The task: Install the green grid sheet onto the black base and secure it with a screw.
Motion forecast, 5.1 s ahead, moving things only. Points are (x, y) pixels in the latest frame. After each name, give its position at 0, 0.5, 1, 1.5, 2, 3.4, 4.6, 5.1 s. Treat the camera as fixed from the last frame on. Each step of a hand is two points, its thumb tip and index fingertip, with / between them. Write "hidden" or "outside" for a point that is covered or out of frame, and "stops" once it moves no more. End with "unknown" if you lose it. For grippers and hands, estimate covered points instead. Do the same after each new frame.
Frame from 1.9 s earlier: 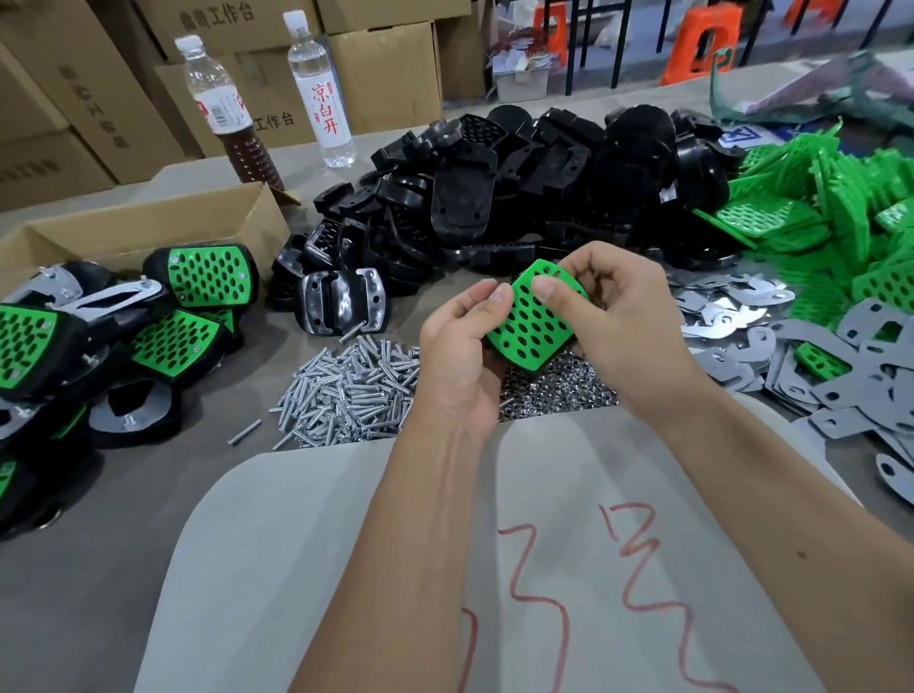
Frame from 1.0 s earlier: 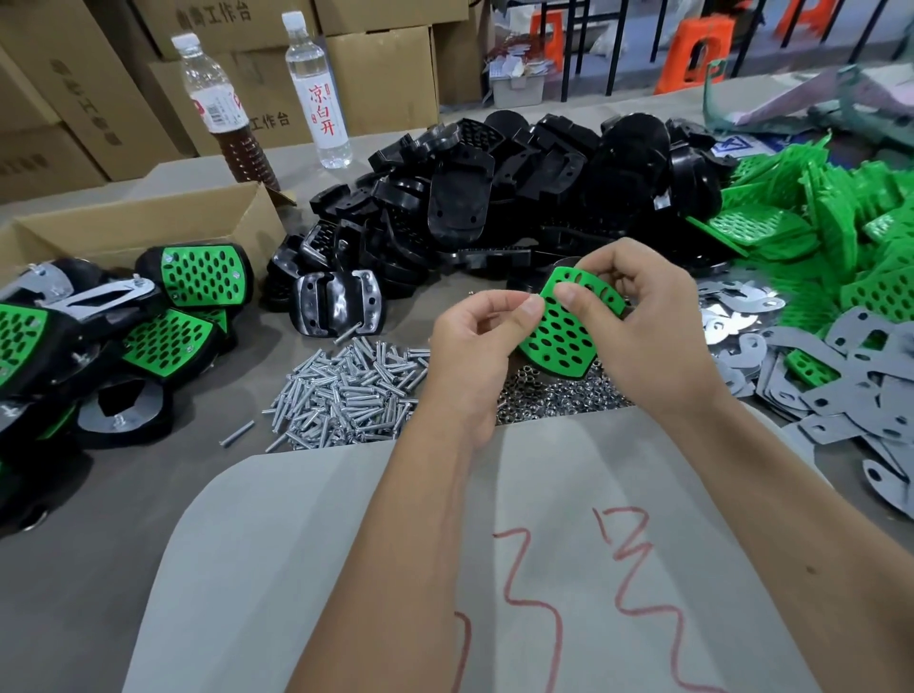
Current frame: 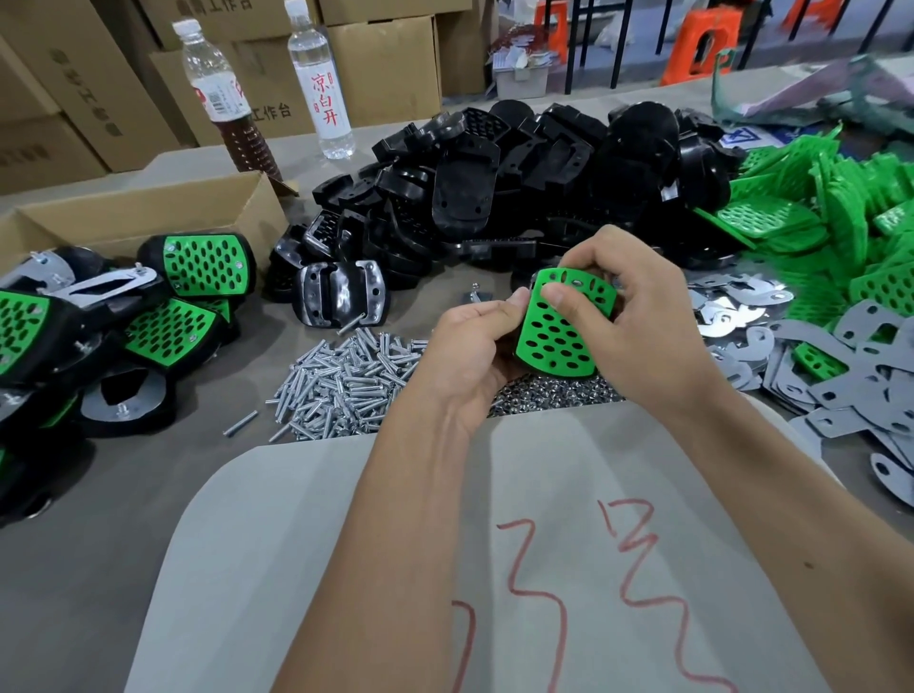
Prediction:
green perforated grid sheet: (564, 323) (560, 329) (562, 328) (577, 325) (570, 330) (550, 340) (526, 321) (533, 327)
black plastic base: (554, 320) (553, 323) (555, 319) (570, 313) (566, 317) (553, 312) (513, 306) (524, 324)
left hand: (519, 299)/(543, 319) (530, 301)/(534, 310) (529, 302)/(541, 319) (553, 340)/(550, 322) (559, 345)/(563, 337) (543, 304)/(540, 288) (515, 287)/(516, 283) (514, 275)/(522, 293)
right hand: (549, 285)/(563, 286) (544, 302)/(557, 294) (551, 296)/(574, 296) (559, 294)/(574, 293) (552, 301)/(576, 291) (561, 297)/(545, 272) (549, 303)/(533, 306) (545, 291)/(535, 313)

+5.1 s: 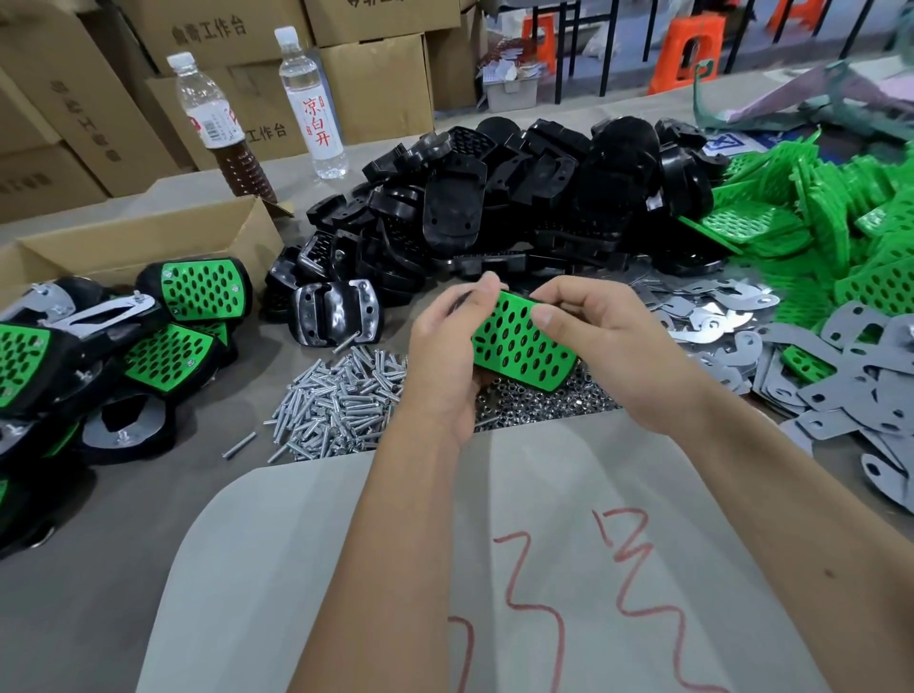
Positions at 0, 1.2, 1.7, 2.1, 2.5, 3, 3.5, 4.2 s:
green perforated grid sheet: (523, 340) (529, 321) (531, 317) (536, 323) (532, 331) (523, 337) (567, 296) (526, 323)
left hand: (503, 290)/(512, 307) (489, 283)/(505, 306) (499, 287)/(513, 294) (500, 285)/(505, 310) (502, 286)/(505, 322) (453, 286)/(498, 312) (448, 293)/(493, 308) (423, 292)/(489, 308)
right hand: (533, 305)/(524, 326) (511, 326)/(514, 285) (535, 296)/(535, 268) (531, 308)/(534, 285) (521, 312)/(554, 285) (518, 324)/(547, 302) (576, 275)/(577, 264) (526, 309)/(535, 293)

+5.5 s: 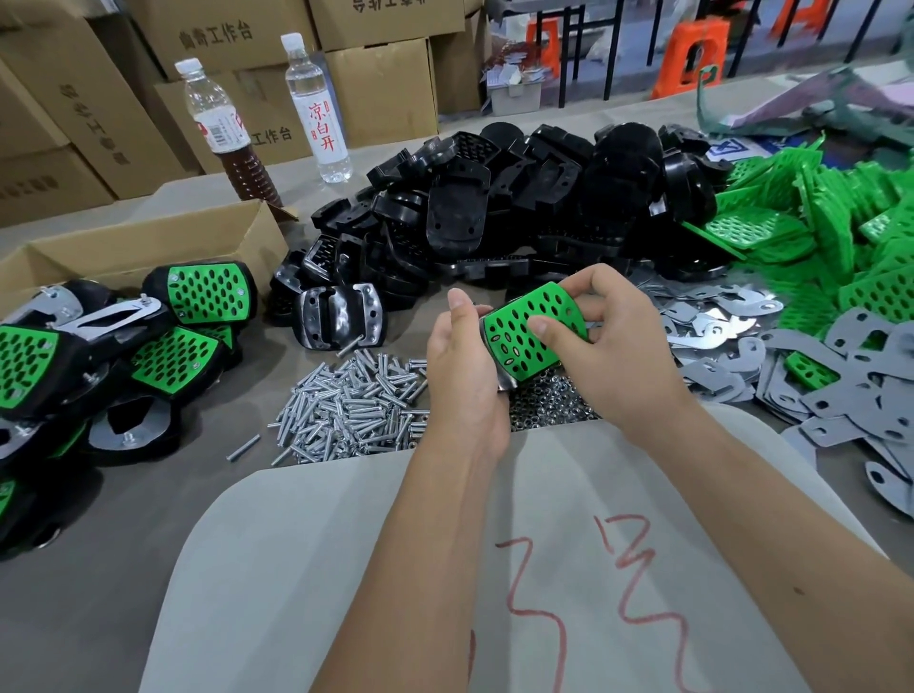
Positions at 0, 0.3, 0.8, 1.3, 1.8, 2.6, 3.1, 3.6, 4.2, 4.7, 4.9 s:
green perforated grid sheet: (534, 332) (543, 328) (549, 326) (556, 329) (558, 326) (547, 321) (550, 321) (545, 310) (530, 321) (543, 319) (548, 321)
black plastic base: (526, 344) (531, 337) (543, 332) (546, 331) (543, 328) (533, 326) (536, 326) (531, 316) (521, 338) (532, 339) (538, 339)
left hand: (457, 291)/(498, 315) (519, 317)/(502, 310) (524, 317)/(515, 307) (526, 318)/(519, 299) (543, 326)/(527, 317) (535, 355)/(516, 319) (530, 344)/(524, 317) (524, 331)/(521, 316) (503, 310)/(514, 326) (507, 317)/(523, 324) (512, 335)/(517, 326)
right hand: (532, 320)/(552, 308) (538, 319)/(563, 308) (597, 243)/(547, 290) (594, 247)/(547, 302) (560, 304)/(551, 293) (547, 332)/(533, 324) (555, 333)/(534, 312) (549, 319)/(530, 312) (542, 314)/(532, 298) (553, 306)/(541, 285) (555, 305)/(542, 285)

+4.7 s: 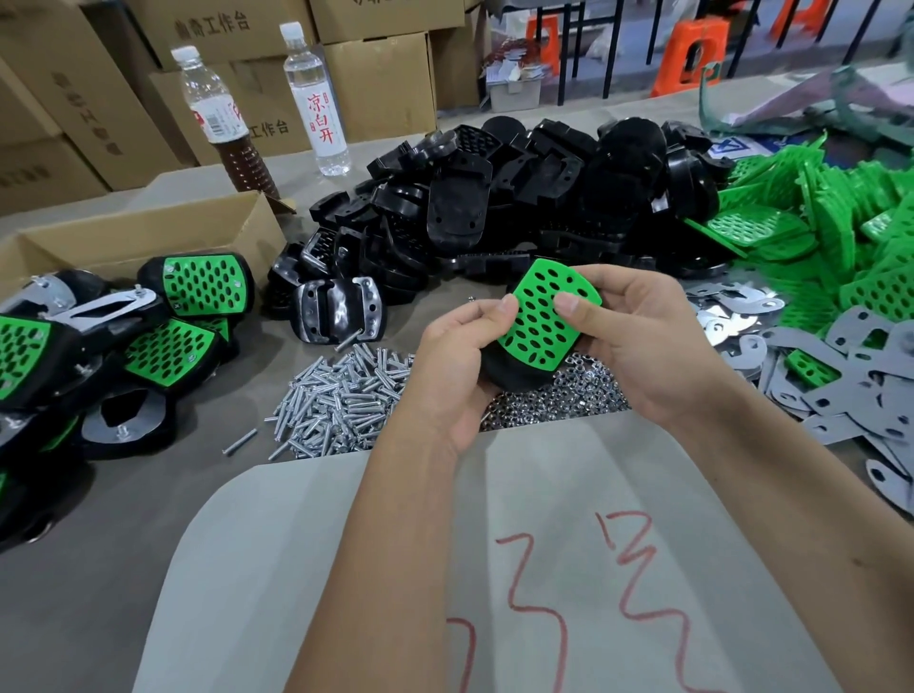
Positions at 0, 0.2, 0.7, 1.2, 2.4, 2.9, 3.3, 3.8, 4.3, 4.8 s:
green perforated grid sheet: (546, 314) (550, 316) (558, 305) (567, 331) (557, 341) (558, 339) (573, 315) (614, 277) (598, 273) (562, 285)
black plastic base: (534, 334) (540, 335) (553, 323) (563, 348) (554, 358) (555, 354) (557, 344) (550, 347) (526, 303) (537, 308)
left hand: (509, 312)/(525, 319) (514, 331)/(519, 321) (526, 324)/(523, 306) (528, 311)/(542, 330) (513, 303)/(534, 330) (508, 308)/(540, 330) (517, 312)/(524, 331) (539, 377)/(518, 322) (488, 291)/(504, 276) (489, 284)/(512, 282)
right hand: (556, 301)/(544, 280) (558, 300)/(545, 280) (585, 269)/(548, 272) (561, 297)/(556, 283) (524, 322)/(545, 290) (526, 320)/(545, 289) (546, 296)/(569, 263) (632, 243)/(624, 260) (604, 266)/(601, 264) (556, 280)/(583, 236)

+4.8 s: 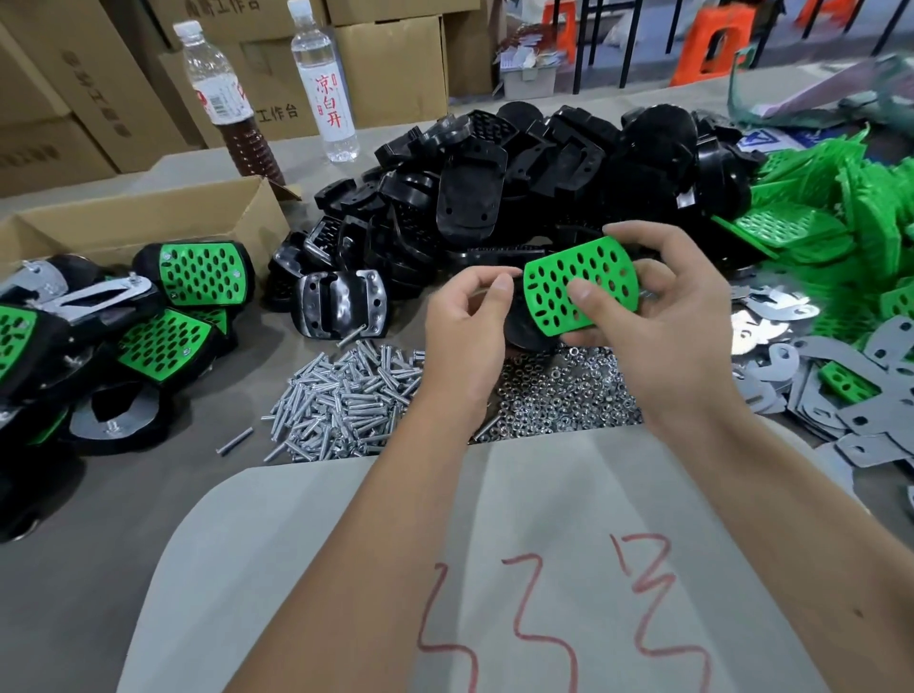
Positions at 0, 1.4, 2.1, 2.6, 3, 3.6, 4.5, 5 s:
green perforated grid sheet: (580, 286) (567, 309) (572, 316) (560, 318) (547, 317) (550, 324) (547, 316) (564, 325)
black plastic base: (551, 309) (552, 316) (558, 317) (548, 319) (540, 320) (543, 326) (547, 299) (562, 340)
left hand: (501, 281)/(525, 280) (547, 314)/(530, 287) (556, 315)/(544, 291) (550, 317)/(539, 300) (551, 313)/(524, 299) (553, 316)/(547, 302) (546, 301)/(537, 281) (543, 295)/(536, 296)
right hand: (574, 280)/(606, 233) (558, 310)/(606, 269) (573, 304)/(580, 275) (583, 286)/(559, 290) (590, 273)/(547, 290) (587, 282)/(559, 286) (570, 305)/(566, 260) (574, 280)/(565, 282)

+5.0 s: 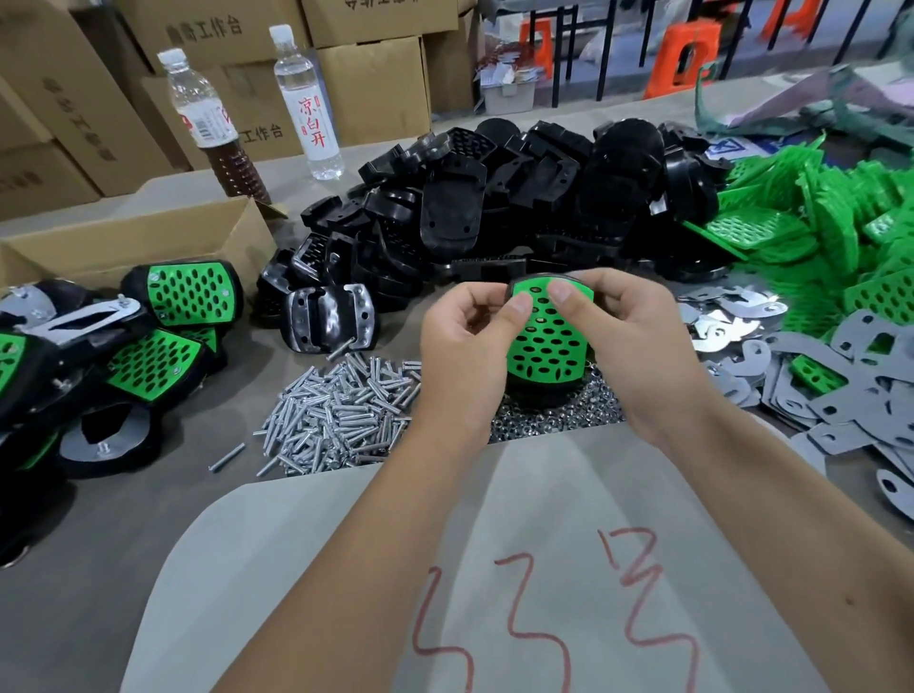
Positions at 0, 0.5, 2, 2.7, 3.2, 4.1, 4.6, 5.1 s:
green perforated grid sheet: (547, 330) (547, 333) (519, 332) (522, 339) (530, 330) (524, 351) (521, 359) (536, 349)
black plastic base: (546, 344) (548, 348) (527, 341) (532, 340) (538, 327) (527, 353) (524, 362) (536, 346)
left hand: (525, 302)/(519, 303) (528, 317)/(518, 293) (518, 339)/(505, 320) (503, 319)/(510, 314) (512, 319)/(509, 316) (444, 261)/(490, 330) (463, 257)/(479, 341) (527, 362)/(520, 352)
right hand: (554, 287)/(546, 288) (571, 293)/(549, 295) (540, 323)/(524, 297) (539, 302)/(533, 306) (549, 298)/(572, 290) (521, 327)/(551, 333) (517, 333)/(542, 340) (533, 323)/(563, 327)

